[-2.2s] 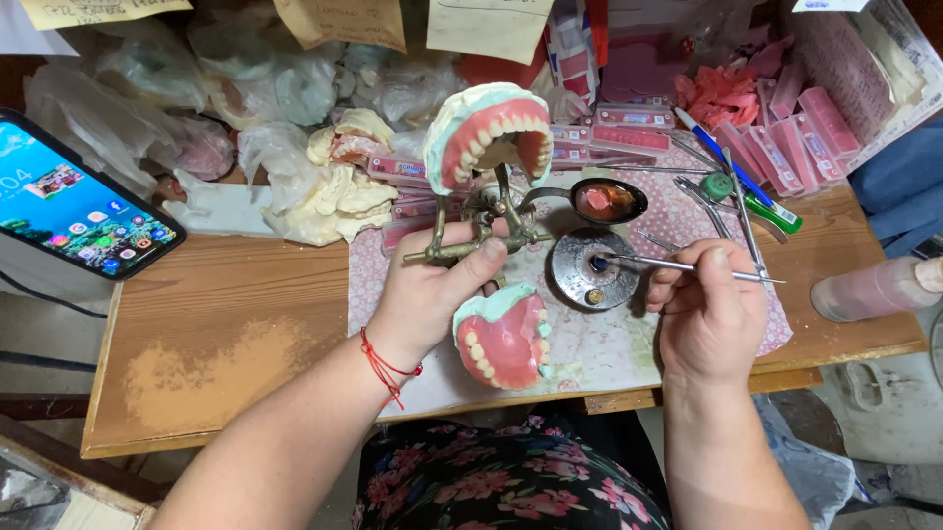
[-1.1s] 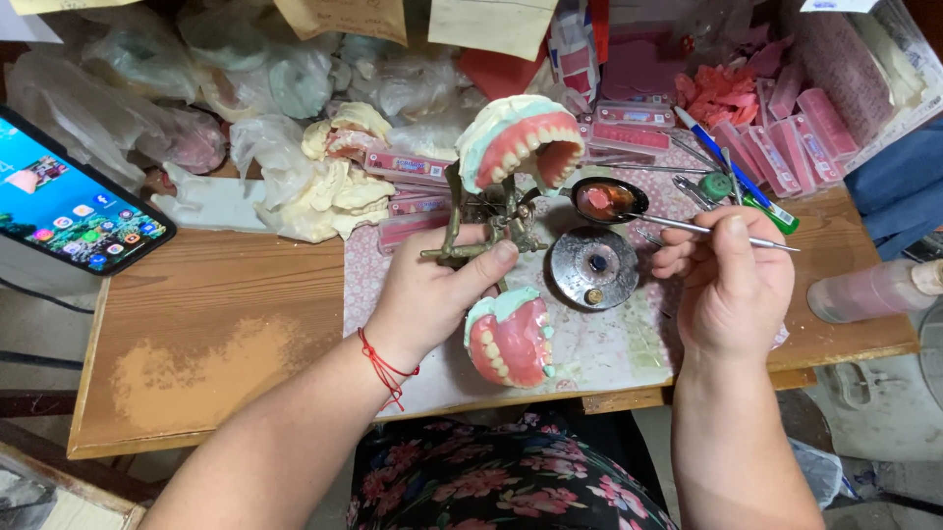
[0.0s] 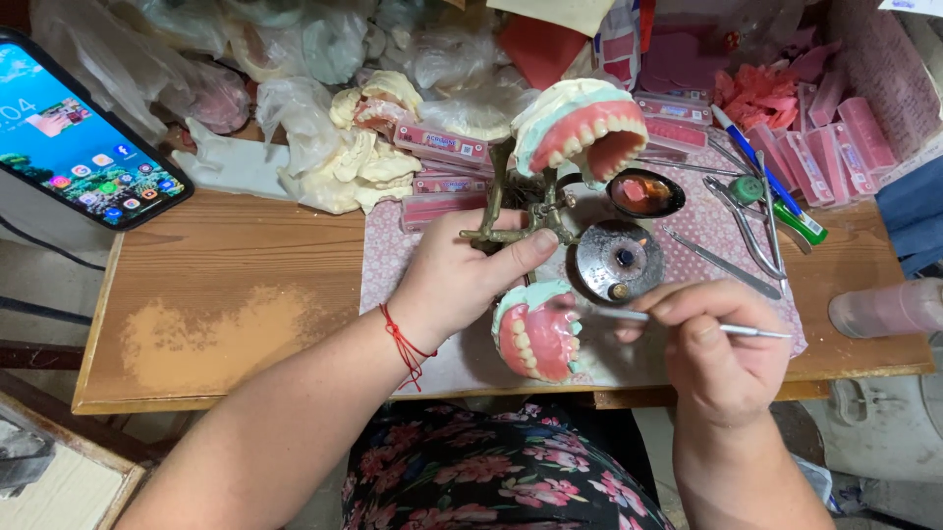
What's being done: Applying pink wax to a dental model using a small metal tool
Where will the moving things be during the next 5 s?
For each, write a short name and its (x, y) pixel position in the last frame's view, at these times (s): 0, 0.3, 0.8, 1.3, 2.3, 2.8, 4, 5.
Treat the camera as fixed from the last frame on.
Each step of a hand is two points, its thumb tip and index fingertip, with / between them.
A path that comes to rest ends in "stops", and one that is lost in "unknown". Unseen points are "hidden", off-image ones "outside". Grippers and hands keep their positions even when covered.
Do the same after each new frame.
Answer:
thin metal wax spatula: (682, 322) (666, 333) (676, 326) (691, 314) (752, 255) (685, 348) (679, 308) (676, 330)
left hand: (550, 239)/(536, 263) (548, 239)/(532, 265) (548, 242)/(540, 263) (547, 243)/(558, 231) (545, 236)/(548, 241) (547, 236)/(546, 247) (547, 233)/(543, 248) (545, 235)/(551, 237)
right hand: (693, 326)/(663, 314) (687, 338)/(657, 328) (709, 329)/(676, 322) (727, 314)/(692, 310) (782, 242)/(749, 246) (709, 352)/(682, 343) (701, 303)/(673, 304) (694, 339)/(662, 323)

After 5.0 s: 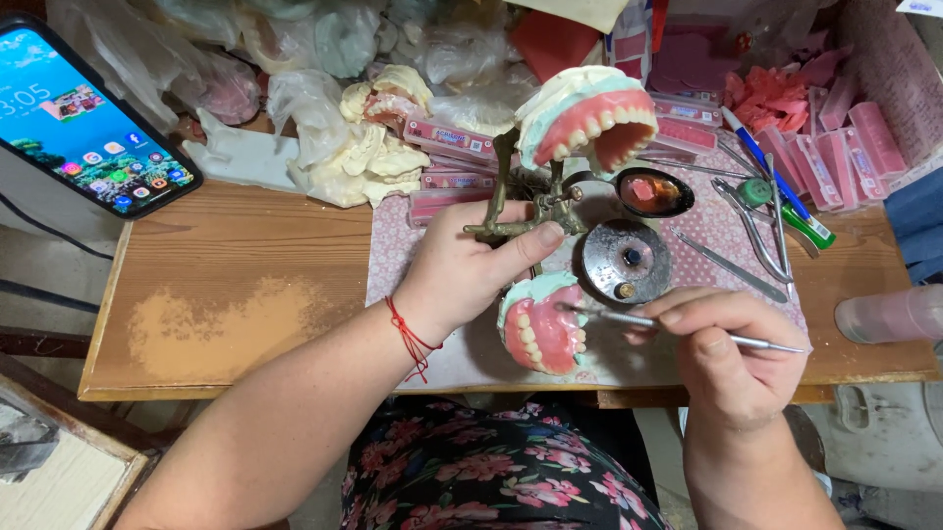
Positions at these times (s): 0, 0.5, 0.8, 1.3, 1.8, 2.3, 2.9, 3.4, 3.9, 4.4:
thin metal wax spatula: (685, 328) (740, 313) (761, 231) (748, 282) (692, 334) (688, 352) (720, 357) (730, 281) stops
left hand: (555, 231)/(560, 234) (555, 230)/(549, 246) (551, 229)/(553, 234) (554, 230)/(559, 225) (555, 232)/(562, 227) (553, 232)/(561, 224) (550, 228)/(555, 226) (556, 223)/(558, 223) (579, 230)/(555, 254) (568, 227)/(557, 241)
right hand: (703, 338)/(670, 322) (760, 316)/(726, 308) (792, 220)/(763, 222) (784, 267)/(747, 276) (714, 346)/(685, 331) (704, 360)/(665, 348) (751, 370)/(711, 358) (765, 268)/(729, 275) stops

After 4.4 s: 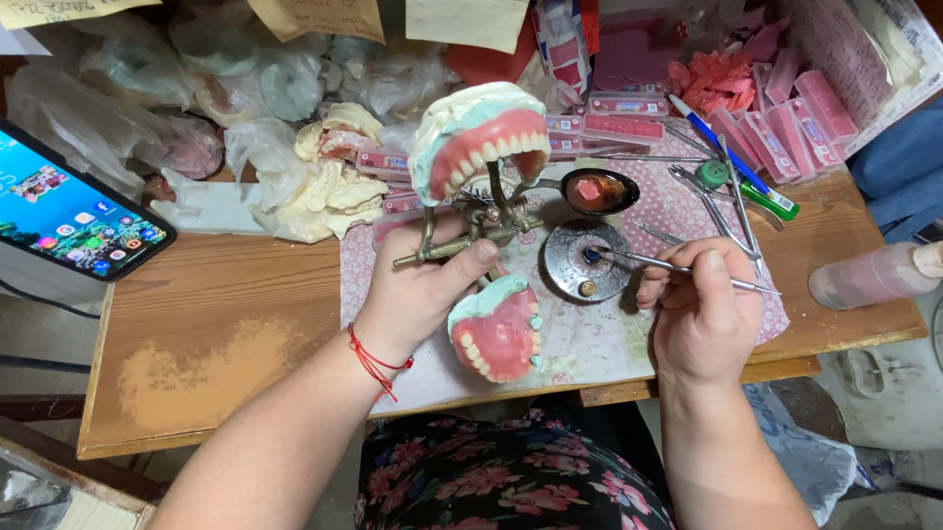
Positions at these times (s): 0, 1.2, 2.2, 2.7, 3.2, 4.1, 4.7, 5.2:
thin metal wax spatula: (685, 271) (648, 312) (642, 347) (688, 307) (702, 221) (626, 342) (623, 338) (643, 360)
left hand: (506, 237)/(500, 252) (498, 246)/(507, 227) (494, 242)/(504, 232) (491, 241)/(503, 230) (493, 242)/(502, 241) (493, 237)/(459, 275) (491, 238)/(463, 274) (490, 236)/(466, 272)
right hand: (716, 251)/(685, 261) (679, 300)/(647, 308) (662, 351)/(638, 343) (719, 308)/(692, 301) (727, 203)/(699, 213) (654, 344)/(628, 338) (645, 345)/(616, 334) (676, 367)/(640, 356)

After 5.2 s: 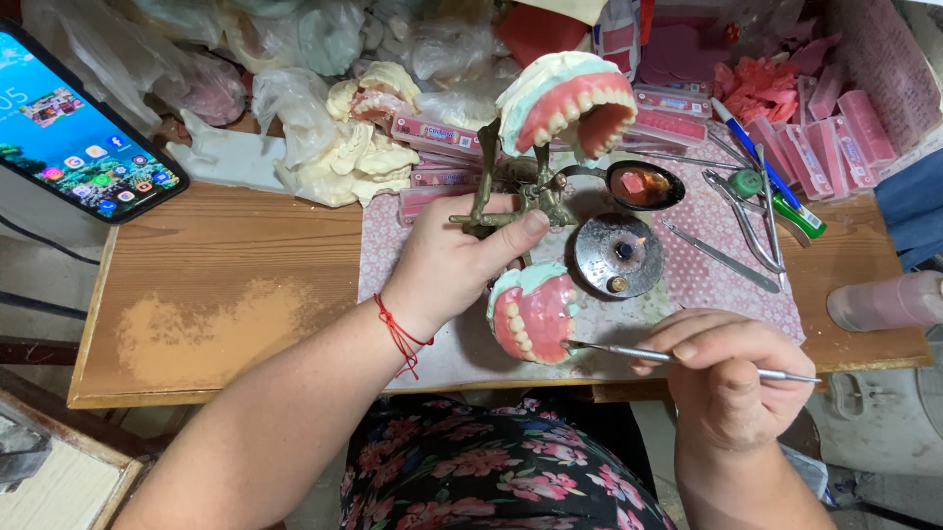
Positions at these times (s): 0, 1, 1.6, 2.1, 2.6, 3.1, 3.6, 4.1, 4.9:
thin metal wax spatula: (691, 361) (691, 371) (694, 373) (697, 377) (727, 347) (719, 274) (719, 274) (729, 271) (724, 280)
left hand: (540, 218)/(508, 253) (537, 219)/(544, 220) (536, 217)/(546, 215) (534, 217)/(546, 212) (533, 216)/(543, 212) (543, 217)/(545, 214) (542, 221)/(544, 214) (539, 227)/(544, 220) (539, 221)/(530, 247)
right hand: (731, 371)/(685, 357) (734, 391)/(689, 367) (733, 389)/(695, 372) (736, 395)/(699, 378) (773, 360)/(724, 349) (760, 268)/(721, 265) (761, 268)/(721, 268) (771, 261)/(736, 268) (771, 264)/(724, 275)

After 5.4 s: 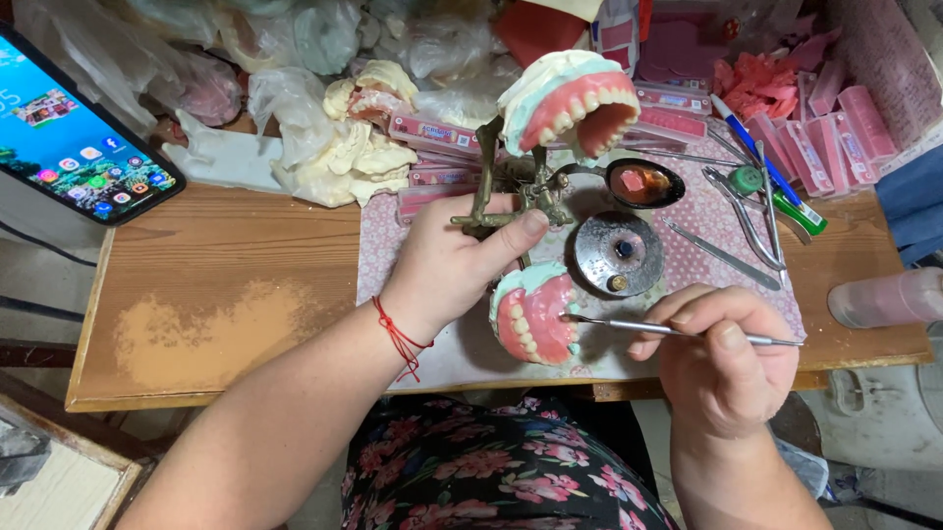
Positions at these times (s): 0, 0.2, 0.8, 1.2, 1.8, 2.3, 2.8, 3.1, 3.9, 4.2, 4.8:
metal articulator with pink wax denture models: (535, 206) (535, 205) (535, 206) (535, 205) (536, 208) (535, 207) (534, 207) (535, 207) (529, 204) (522, 201) (505, 203)
thin metal wax spatula: (684, 331) (681, 331) (681, 332) (677, 318) (669, 323) (678, 325) (662, 338) (668, 360) (705, 389) (716, 269) (721, 266)
left hand: (539, 218)/(509, 256) (540, 217)/(505, 255) (538, 218)/(498, 254) (540, 216)/(503, 252) (538, 218)/(501, 255) (538, 219)/(498, 255) (539, 218)/(500, 254) (538, 219)/(502, 255) (534, 215)/(540, 226) (535, 209)/(540, 194) (536, 216)/(527, 185)
right hand: (717, 331)/(684, 325) (713, 333)/(681, 327) (715, 336)/(678, 328) (712, 322)/(673, 313) (698, 331)/(660, 320) (716, 331)/(674, 322) (694, 348)/(655, 335) (699, 369)/(657, 356) (766, 422)/(712, 395) (735, 263)/(715, 262) (762, 258)/(722, 258)

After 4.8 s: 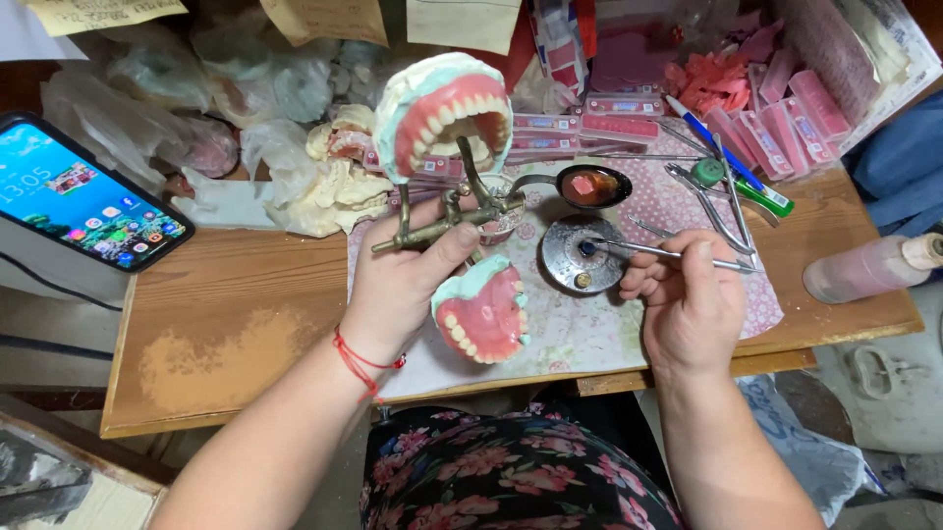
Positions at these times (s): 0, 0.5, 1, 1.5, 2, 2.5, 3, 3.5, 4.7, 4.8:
metal articulator with pink wax denture models: (454, 218) (392, 273) (398, 287) (391, 288) stops
thin metal wax spatula: (670, 255) (674, 261) (682, 261) (680, 262) (679, 260) (678, 260) (666, 288) (584, 344) (670, 267) (673, 267)
left hand: (480, 226)/(474, 200) (431, 274)/(415, 243) (430, 287)/(419, 258) (421, 286)/(411, 257) (418, 289)/(413, 260) (419, 288)/(413, 259) (423, 289)/(418, 260) (425, 285)/(417, 258) (416, 290)/(411, 263) (414, 290)/(412, 263)
right hand: (704, 244)/(672, 248) (707, 248)/(674, 251) (712, 250)/(680, 253) (713, 248)/(680, 252) (704, 245)/(675, 254) (702, 243)/(675, 254) (687, 270)/(660, 285) (593, 347)/(576, 341) (684, 255)/(661, 259) (686, 256)/(664, 257)

